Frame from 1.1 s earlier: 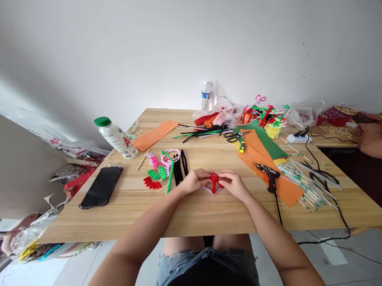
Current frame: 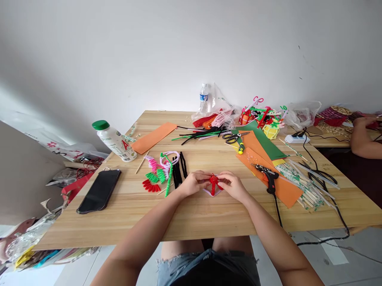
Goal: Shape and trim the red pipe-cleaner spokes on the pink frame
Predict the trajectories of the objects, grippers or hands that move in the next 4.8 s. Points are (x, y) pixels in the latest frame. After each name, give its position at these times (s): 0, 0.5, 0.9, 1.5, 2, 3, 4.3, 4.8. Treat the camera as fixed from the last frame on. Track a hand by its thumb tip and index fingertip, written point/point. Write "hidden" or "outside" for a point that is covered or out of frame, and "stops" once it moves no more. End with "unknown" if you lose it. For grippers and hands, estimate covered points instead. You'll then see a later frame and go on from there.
left hand: (211, 183)/(216, 179) (211, 185)/(215, 179) (211, 184)/(215, 179) (211, 185)/(214, 178) (199, 179)/(201, 179) (203, 180)/(202, 183) (207, 193)/(205, 199) (210, 194)/(207, 199)
right hand: (219, 182)/(216, 178) (218, 183)/(215, 178) (217, 183)/(215, 178) (221, 181)/(218, 178) (225, 180)/(224, 180) (223, 182)/(225, 184) (224, 188)/(227, 194) (222, 189)/(227, 195)

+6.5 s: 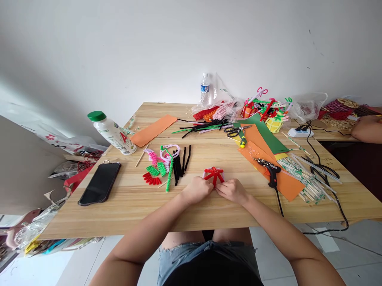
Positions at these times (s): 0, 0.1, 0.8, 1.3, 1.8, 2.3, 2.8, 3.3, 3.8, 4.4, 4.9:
black scissors: (321, 168) (321, 168) (321, 168) (320, 169) (314, 165) (307, 161) (244, 197) (240, 194) stops
right hand: (217, 187)/(219, 189) (217, 187)/(219, 189) (278, 157)/(275, 157) (325, 166)/(328, 173) unknown

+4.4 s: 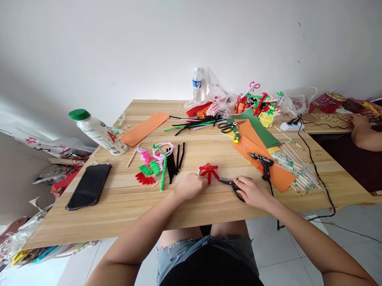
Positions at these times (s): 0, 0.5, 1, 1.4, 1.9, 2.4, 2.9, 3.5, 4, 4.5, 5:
black scissors: (235, 186) (235, 185) (235, 187) (234, 186) (232, 187) (237, 184) (232, 179) (228, 174) (226, 197) (232, 194) (230, 189)
right hand: (239, 189)/(231, 181) (239, 188)/(232, 181) (238, 189)/(231, 180) (240, 190)/(231, 182) (235, 190)/(228, 181) (242, 188)/(235, 179) (235, 183)/(231, 174) (233, 178)/(228, 170) (231, 202)/(225, 191) (236, 198)/(232, 188) (236, 195)/(232, 186)

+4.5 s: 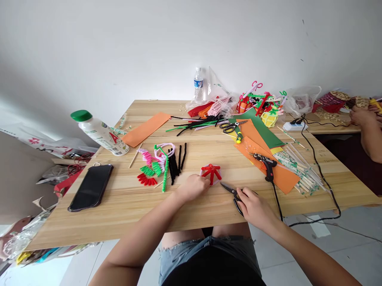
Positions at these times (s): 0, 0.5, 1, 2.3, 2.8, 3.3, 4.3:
black scissors: (235, 195) (233, 190) (237, 193) (229, 177) (296, 152) (299, 154) (305, 158)
left hand: (208, 184)/(204, 187) (208, 184)/(204, 186) (209, 184)/(203, 186) (207, 183)/(202, 184) (207, 183)/(203, 185) (208, 184)/(202, 186) (200, 170)/(201, 170)
right hand: (239, 200)/(235, 190) (239, 197)/(234, 187) (239, 195)/(233, 186) (234, 180)/(230, 173) (295, 157)/(297, 153) unknown

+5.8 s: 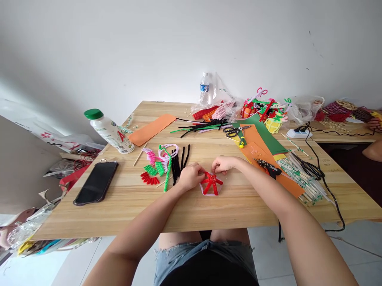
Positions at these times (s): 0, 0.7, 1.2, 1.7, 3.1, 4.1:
red pipe-cleaner spokes on pink frame: (211, 183) (205, 167) (208, 166) (207, 166) (210, 164) (213, 167)
left hand: (204, 174)/(204, 173) (198, 157)/(198, 157) (203, 161)/(206, 159) (203, 161)/(203, 155) (203, 165)/(204, 154) (205, 169)/(208, 164)
right hand: (216, 172)/(213, 174) (211, 161)/(213, 165) (218, 160)/(217, 164) (217, 160)/(216, 165) (219, 158)/(220, 162) (227, 164)/(222, 166)

